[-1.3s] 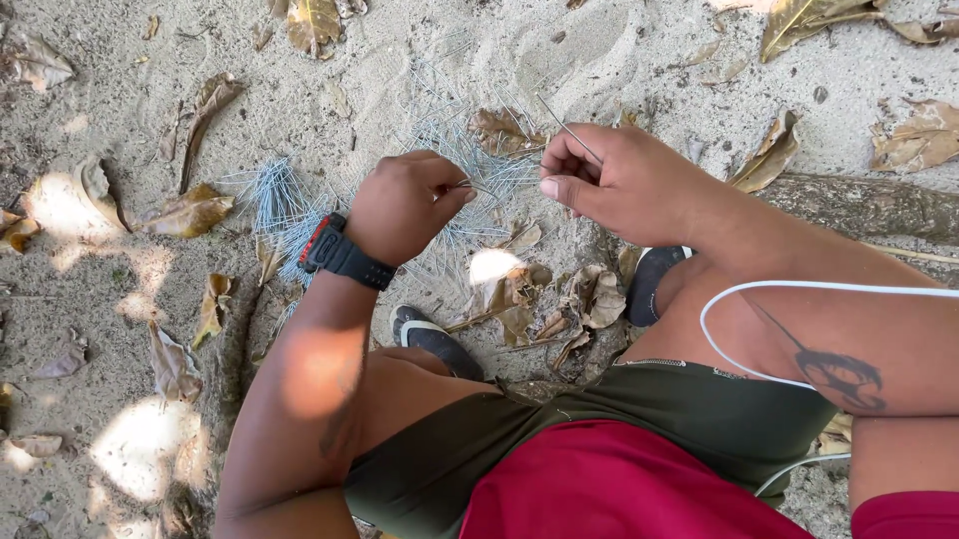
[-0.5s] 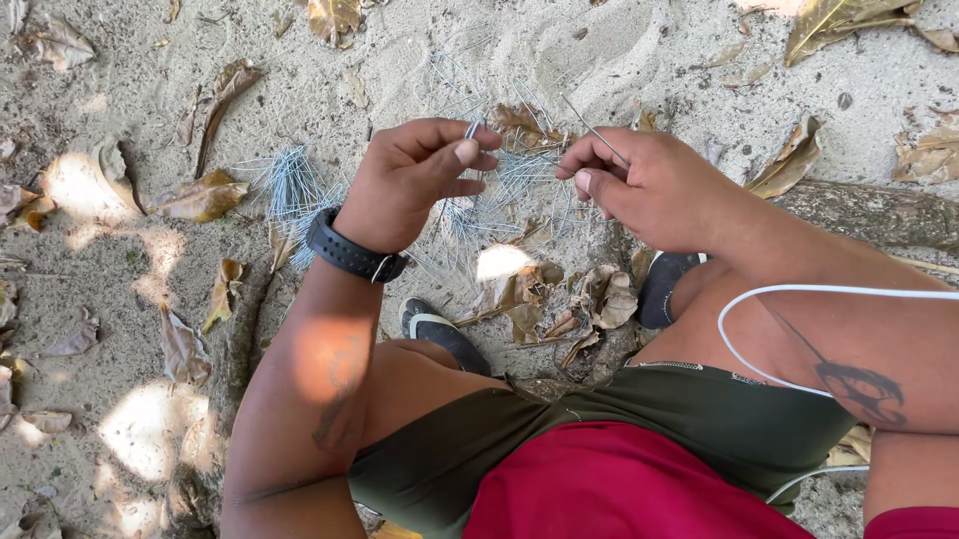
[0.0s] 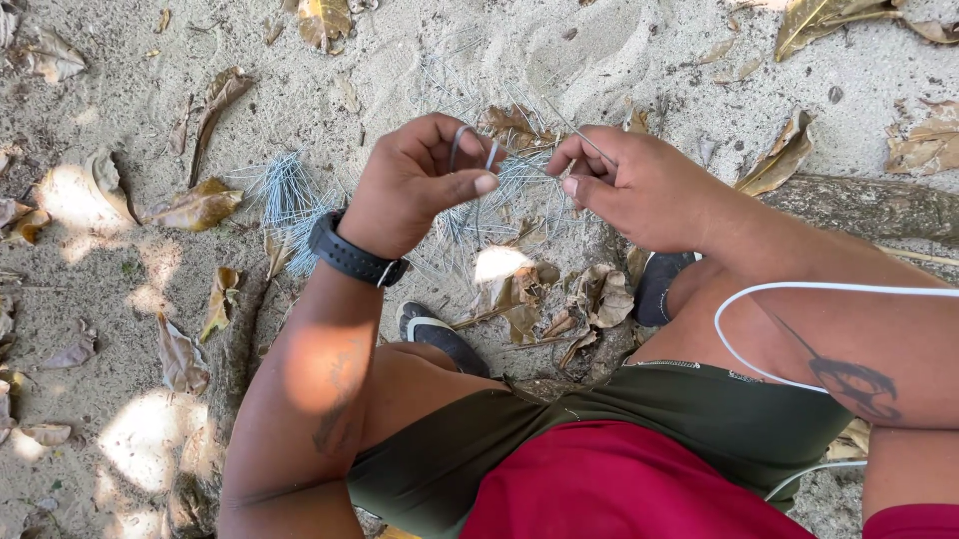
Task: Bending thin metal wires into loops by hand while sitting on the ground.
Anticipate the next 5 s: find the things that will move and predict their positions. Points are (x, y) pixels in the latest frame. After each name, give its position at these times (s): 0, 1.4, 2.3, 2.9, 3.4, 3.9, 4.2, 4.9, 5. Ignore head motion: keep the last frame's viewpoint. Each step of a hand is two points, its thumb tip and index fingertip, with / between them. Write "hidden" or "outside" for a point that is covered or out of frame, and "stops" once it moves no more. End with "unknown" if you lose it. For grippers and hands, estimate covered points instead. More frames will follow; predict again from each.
U-shaped gray holder wire with loops: (593, 147) (602, 120) (729, 80) (651, 90) (599, 92) (587, 136) (596, 134) (588, 118) (578, 139)
thin silver-blue wire: (474, 144) (534, 113) hidden hidden hidden hidden hidden hidden hidden
thin silver-blue wire: hidden hidden hidden (550, 140) (459, 96) (380, 114) (402, 91) (499, 140) (503, 147)
left hand: (488, 181)/(469, 153) (512, 77)/(501, 55) (544, 196)/(547, 190) (537, 147)/(541, 135) (449, 126)/(478, 114) (361, 125)/(399, 87) (399, 112)/(445, 90) (496, 160)/(503, 141) (506, 172)/(504, 145)
right hand: (579, 182)/(558, 175) (614, 129)/(612, 128) (725, 95)/(714, 83) (657, 99)/(648, 101) (610, 103)/(597, 98) (570, 167)/(589, 160) (565, 163)/(539, 136) (590, 149)/(593, 155) (591, 156)/(581, 174)

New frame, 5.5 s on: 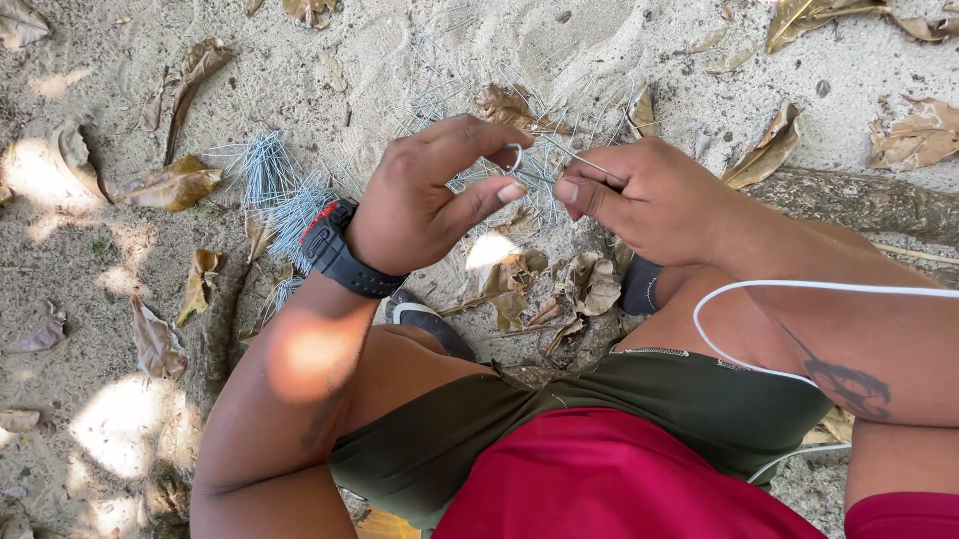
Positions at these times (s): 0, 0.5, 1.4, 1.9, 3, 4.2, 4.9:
U-shaped gray holder wire with loops: (584, 165) (629, 127) (643, 93) (698, 70) (599, 128) (620, 113) (605, 181)
thin silver-blue wire: hidden hidden hidden hidden (526, 65) (561, 74) hidden
left hand: (522, 191)/(519, 146) (519, 181)/(499, 115) (524, 216)/(522, 201) (594, 105)/(581, 64) (520, 86)/(520, 61) (543, 88)/(542, 46) (508, 233)/(501, 217)
right hand: (564, 194)/(577, 221) (643, 95)/(577, 78) (633, 132)/(640, 132) (715, 72)/(700, 88) (607, 136)/(598, 138) (621, 121)/(613, 125) (633, 124)/(619, 128)

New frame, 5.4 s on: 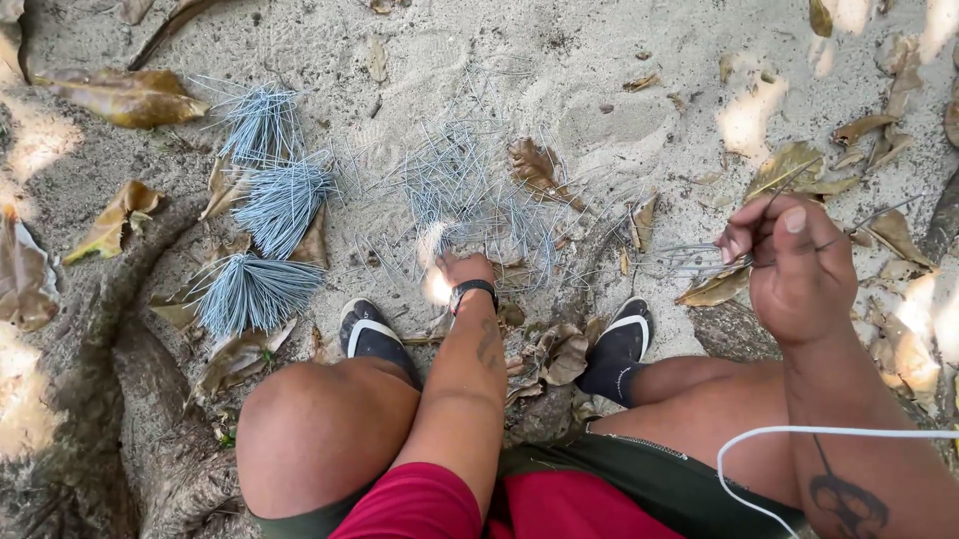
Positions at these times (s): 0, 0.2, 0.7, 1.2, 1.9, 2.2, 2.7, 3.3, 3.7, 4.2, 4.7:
U-shaped gray holder wire with loops: (742, 247) (750, 252) (752, 204) (724, 194) (725, 192) (722, 188) (737, 172) (716, 192) (710, 192) (729, 193) (773, 214)
thin silver-blue wire: hidden hidden hidden (550, 159) (542, 133) (542, 165) (595, 148) (621, 150) (642, 151) (661, 180) hidden
left hand: (470, 260)/(446, 254) (467, 243)/(435, 233) (472, 206)/(475, 205) (548, 163)/(547, 153) (537, 177)/(549, 176) (549, 166)/(558, 169) (595, 151)/(578, 121) (586, 145)/(587, 138) (635, 163)/(616, 148) (638, 179)/(661, 141) (547, 212)/(536, 207)
right hand: (797, 214)/(747, 222) (800, 215)/(746, 225) (781, 205)/(723, 216) (737, 199)/(705, 212) (734, 198)/(704, 213) (734, 196)/(704, 212) (751, 188)/(725, 199) (740, 192)/(715, 202) (725, 214)/(716, 203) (749, 214)/(731, 171) (781, 214)/(764, 223)

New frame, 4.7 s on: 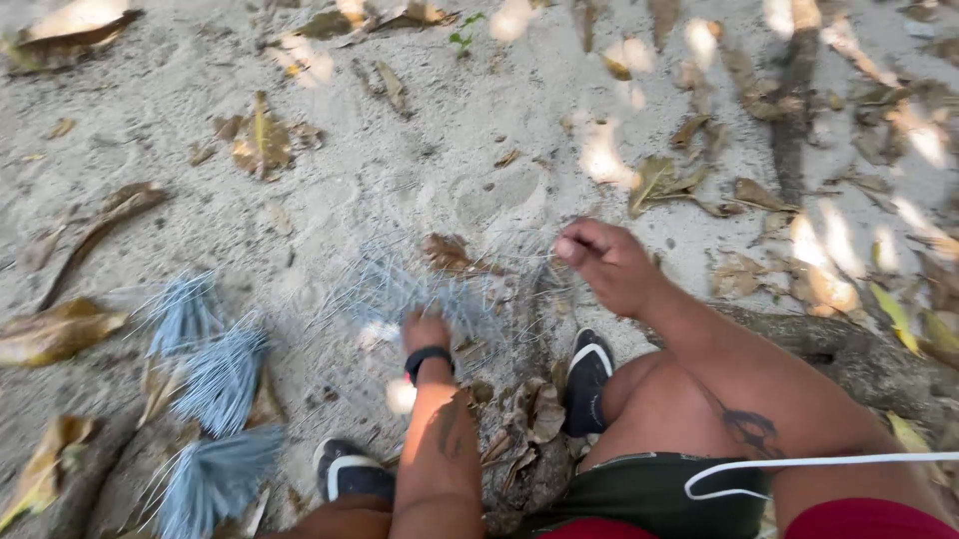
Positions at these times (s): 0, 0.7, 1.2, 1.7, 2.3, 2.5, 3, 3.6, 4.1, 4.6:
U-shaped gray holder wire with loops: (557, 247) (537, 231) (546, 236) (530, 249) (519, 254) (523, 251) (526, 253) (536, 255) stops
thin silver-blue wire: hidden hidden hidden hidden (469, 222) (472, 236) (500, 249) hidden hidden hidden
left hand: (436, 309)/(427, 308) (383, 328)/(388, 341) (380, 328)/(375, 328) (397, 279)/(393, 273) (481, 245)/(484, 249) (468, 243)/(461, 216) (473, 254)/(483, 238) (433, 368)/(424, 383) (431, 360)/(409, 353) (434, 335)/(414, 322)
right hand: (560, 246)/(558, 255) (542, 243)/(538, 253) (551, 248)/(546, 263) (534, 261)/(532, 275) (529, 265)/(521, 273) (535, 264)/(526, 262) (526, 270)/(515, 235) (538, 273)/(533, 267) stops

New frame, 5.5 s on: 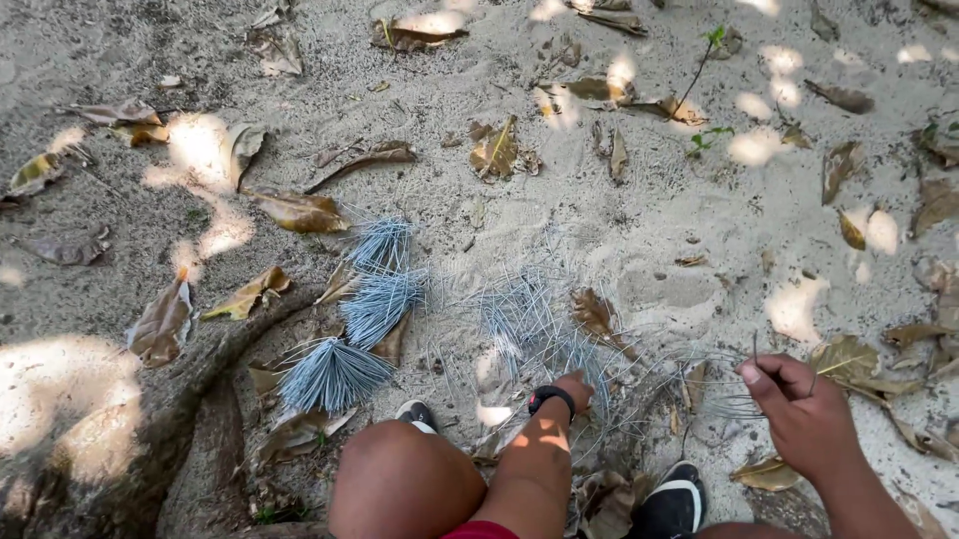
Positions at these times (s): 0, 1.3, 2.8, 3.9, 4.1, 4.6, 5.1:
U-shaped gray holder wire with loops: (755, 361) (761, 372) (706, 369) (749, 372) (715, 381) (728, 381) (746, 382)
left hand: (591, 389)/(580, 368) (584, 382)/(577, 385) (662, 314)/(666, 312) (629, 290)/(649, 293) (603, 278)/(666, 268) (625, 293)/(702, 285) (650, 303)/(691, 303)
right hand: (753, 378)/(749, 371) (757, 386)/(747, 377) (714, 383)/(704, 378) (741, 374)/(732, 376) (715, 391)/(710, 395) (716, 397)/(707, 403) (734, 383)/(747, 344)

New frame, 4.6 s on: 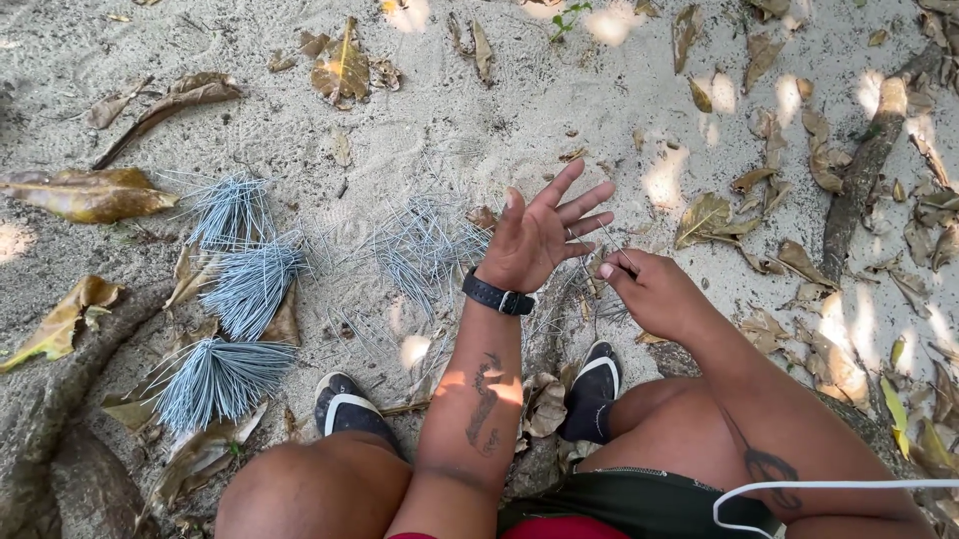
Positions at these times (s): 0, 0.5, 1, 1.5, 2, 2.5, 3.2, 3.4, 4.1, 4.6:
U-shaped gray holder wire with loops: (617, 255) (635, 252) (653, 247) (668, 238) (677, 232) (659, 228) (646, 244) (646, 243) (598, 250) (611, 250)
thin silver-blue wire: hidden hidden hidden hidden hidden hidden hidden (467, 243) (525, 210) (586, 252)
left hand: (507, 189)/(581, 162) (534, 194)/(571, 184) (489, 308)/(465, 301) (457, 295)/(433, 294) (446, 267)/(447, 276) (436, 282)/(405, 277) (447, 262)/(431, 263) (473, 244)/(468, 243) (527, 211)/(523, 213) (574, 261)/(580, 224)
right hand: (610, 274)/(602, 281) (626, 257)/(631, 214) (640, 263)/(638, 256) (668, 260)/(661, 252) (668, 252)/(658, 246) (652, 244)/(647, 237) (641, 255)/(637, 248) (637, 259)/(636, 258) (600, 269)/(594, 268) (609, 263)/(608, 232)

